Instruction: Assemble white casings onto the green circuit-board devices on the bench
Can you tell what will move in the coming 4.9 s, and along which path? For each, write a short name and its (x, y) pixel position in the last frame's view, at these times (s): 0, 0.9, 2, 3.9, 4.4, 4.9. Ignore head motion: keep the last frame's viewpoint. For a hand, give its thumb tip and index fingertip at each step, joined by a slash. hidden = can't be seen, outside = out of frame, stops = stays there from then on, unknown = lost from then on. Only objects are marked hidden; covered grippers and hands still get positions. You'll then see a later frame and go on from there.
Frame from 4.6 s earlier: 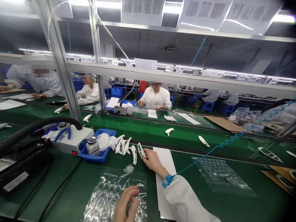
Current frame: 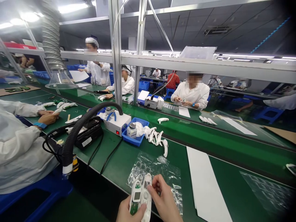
white thermometer body with green circuit board: (136, 197) hidden (48, 206) (137, 196) (177, 201) (219, 206)
white oval front casing: (147, 197) (114, 193) (69, 195) (140, 197) (176, 202) (216, 208)
right hand: (149, 184)/(154, 189) (107, 191)/(106, 194) (73, 182)/(69, 199) unknown

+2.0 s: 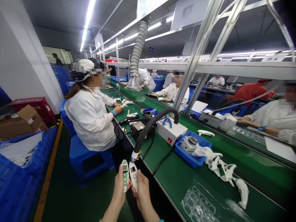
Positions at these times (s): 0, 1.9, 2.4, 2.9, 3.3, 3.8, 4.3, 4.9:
white thermometer body with green circuit board: (125, 176) outside outside outside outside outside outside outside
white oval front casing: (134, 176) outside outside outside outside outside outside outside
left hand: (124, 165)/(129, 175) outside unknown

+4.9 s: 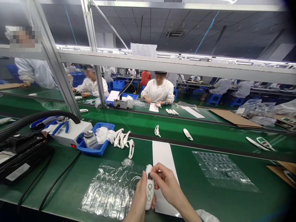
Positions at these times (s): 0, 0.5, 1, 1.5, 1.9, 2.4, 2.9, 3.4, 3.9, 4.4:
white thermometer body with green circuit board: (148, 187) (146, 185) (148, 166) (153, 122) stops
white oval front casing: (150, 188) (148, 185) (150, 166) hidden hidden hidden hidden hidden hidden hidden
white thermometer body with green circuit board: (157, 131) (157, 131) (157, 131) (144, 124) (143, 118) (86, 203) outside outside hidden outside
white oval front casing: (188, 134) (188, 134) (188, 134) (171, 127) (166, 130) (115, 219) outside outside outside outside
left hand: (144, 170)/(156, 184) (152, 175)/(154, 184) (152, 165)/(153, 162) (145, 129)/(147, 125) (144, 126)/(143, 124) (136, 200)/(133, 185) outside/(111, 200) (105, 218)/(106, 202) (90, 220)/(95, 212) (76, 221)/(83, 216)
right hand: (151, 172)/(153, 177) (154, 169)/(152, 170) (152, 157)/(149, 159) (169, 129)/(170, 127) (170, 130)/(169, 131) (137, 181)/(138, 186) (108, 203)/(109, 210) (101, 205)/(100, 213) (117, 176)/(118, 185) (113, 176)/(113, 180)

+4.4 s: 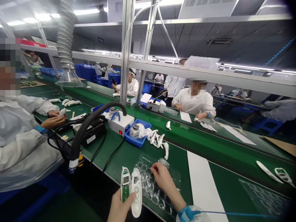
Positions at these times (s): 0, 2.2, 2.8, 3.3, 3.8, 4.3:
white thermometer body with green circuit board: (125, 184) outside (27, 211) (52, 211) (61, 218) (74, 208)
white oval front casing: (136, 193) (43, 202) (39, 201) (78, 202) (92, 209) (92, 209)
left hand: (137, 188)/(135, 188) (39, 201)/(57, 207) (47, 191)/(65, 191) (64, 193)/(78, 193) (71, 201)/(85, 198) (94, 197)/(98, 190)
right hand: (154, 167)/(153, 171) (73, 179)/(67, 200) (69, 178)/(63, 193) (100, 183)/(90, 202) (111, 192)/(99, 200) (105, 210)/(102, 196)

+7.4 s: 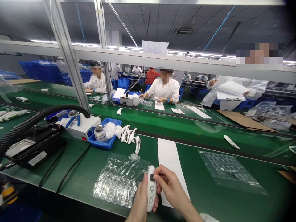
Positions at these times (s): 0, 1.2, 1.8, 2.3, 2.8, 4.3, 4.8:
white thermometer body with green circuit board: (150, 188) (149, 192) (164, 136) (142, 119) stops
white oval front casing: (152, 189) (150, 192) (166, 135) hidden hidden hidden hidden
white thermometer body with green circuit board: (137, 144) (137, 144) (137, 144) (142, 142) (130, 139) hidden hidden
white oval front casing: (231, 142) (231, 142) (231, 142) (231, 142) (231, 142) (179, 127) (150, 152)
left hand: (145, 171)/(158, 189) (148, 176)/(156, 192) (138, 160)/(139, 157) (142, 142)/(141, 143) (131, 142)/(129, 142) unknown
right hand: (154, 173)/(156, 180) (152, 179)/(147, 172) (172, 134)/(170, 135) (147, 139)/(147, 138) (139, 146)/(139, 149) (180, 130)/(181, 130) (123, 179)/(128, 177)

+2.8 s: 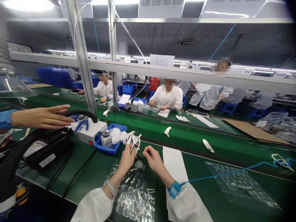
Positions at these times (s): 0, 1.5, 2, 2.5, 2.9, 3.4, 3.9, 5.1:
white thermometer body with green circuit board: (136, 146) hidden hidden outside (78, 215) (77, 214) (89, 208) (70, 221)
white oval front casing: (208, 146) (188, 135) (152, 168) outside (73, 220) (81, 213) (95, 206) (69, 217)
small clear display lens: hidden hidden hidden hidden (117, 177) (105, 188) (111, 188) (100, 191)
right hand: (145, 154)/(145, 157) (186, 139)/(187, 139) (130, 187)/(135, 185) (126, 175)/(124, 179) (120, 176)/(119, 180) (110, 182)/(112, 188) (113, 182)/(117, 188) (99, 194)/(104, 191)

